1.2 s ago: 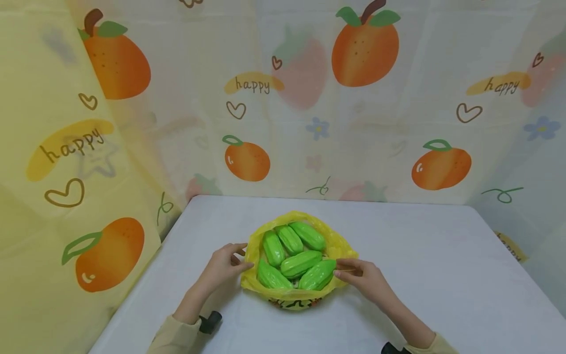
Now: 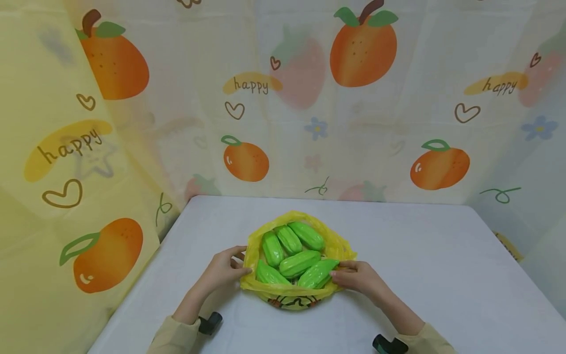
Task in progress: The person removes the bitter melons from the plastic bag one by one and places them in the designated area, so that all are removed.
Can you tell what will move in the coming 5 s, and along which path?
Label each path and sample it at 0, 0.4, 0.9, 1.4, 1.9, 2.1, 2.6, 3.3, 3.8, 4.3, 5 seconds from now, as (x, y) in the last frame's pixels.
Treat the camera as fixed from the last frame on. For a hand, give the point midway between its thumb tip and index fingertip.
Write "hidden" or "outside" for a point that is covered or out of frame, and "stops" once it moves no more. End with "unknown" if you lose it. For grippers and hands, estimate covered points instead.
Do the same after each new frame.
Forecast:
green bitter melon: (317, 274) (316, 274) (313, 272) (312, 270) (310, 270) (309, 270) (310, 270) (317, 266) (324, 260) (333, 252) (347, 245)
right hand: (329, 268) (325, 266) (320, 262) (315, 262) (311, 264) (309, 263) (311, 260) (318, 253) (324, 247) (333, 240) (347, 234)

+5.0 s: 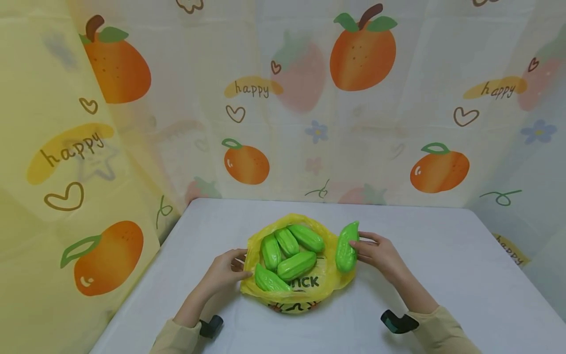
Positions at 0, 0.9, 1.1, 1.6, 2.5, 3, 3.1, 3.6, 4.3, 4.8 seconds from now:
green bitter melon: (347, 248) (365, 244) (368, 244) (375, 244) (383, 247) stops
right hand: (347, 236) (365, 235) (368, 235) (376, 236) (383, 238) stops

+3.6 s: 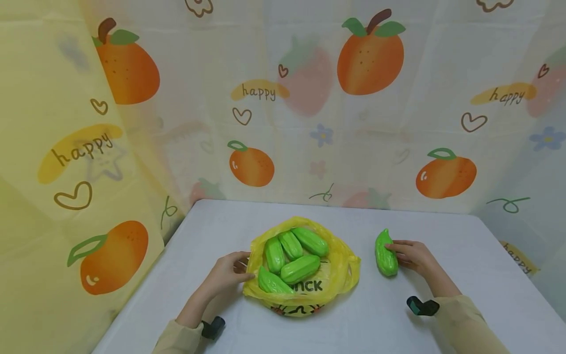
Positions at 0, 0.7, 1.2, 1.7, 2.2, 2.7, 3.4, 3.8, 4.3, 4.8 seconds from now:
right hand: (384, 244) (384, 242) (386, 243) (392, 243) (396, 238) (391, 238) (371, 241) (357, 239) (342, 241) (331, 246)

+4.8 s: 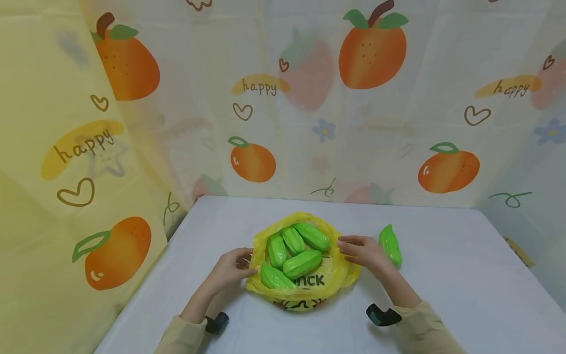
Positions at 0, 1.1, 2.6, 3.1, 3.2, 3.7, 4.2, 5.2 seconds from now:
green bitter melon: (302, 264) (302, 264) (300, 262) (299, 261) (299, 261) (298, 260) (300, 258) (314, 250)
right hand: (333, 241) (315, 256) (308, 255) (306, 258) (307, 258) (301, 256) (301, 253) (315, 243)

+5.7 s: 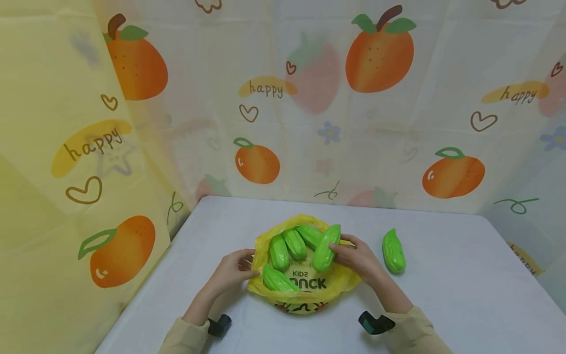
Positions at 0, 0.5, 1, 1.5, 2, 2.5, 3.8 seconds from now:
green bitter melon: (326, 248) (339, 245) (352, 242) (362, 241) (374, 241) (388, 243) (419, 249)
right hand: (328, 238) (339, 235) (351, 231) (362, 231) (375, 232) (388, 234) (421, 238)

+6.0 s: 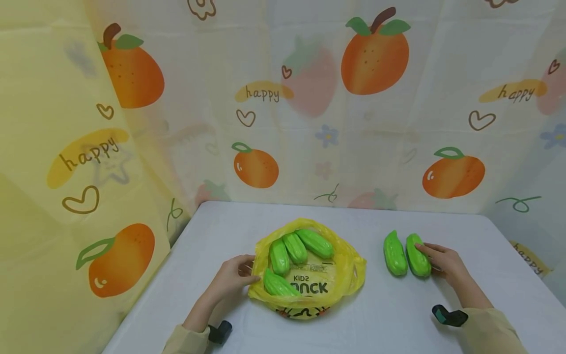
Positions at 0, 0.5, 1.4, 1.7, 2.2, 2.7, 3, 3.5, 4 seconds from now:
right hand: (416, 242) (415, 244) (427, 243) (428, 239) (415, 231) (395, 223) (382, 221) (360, 218) (343, 219)

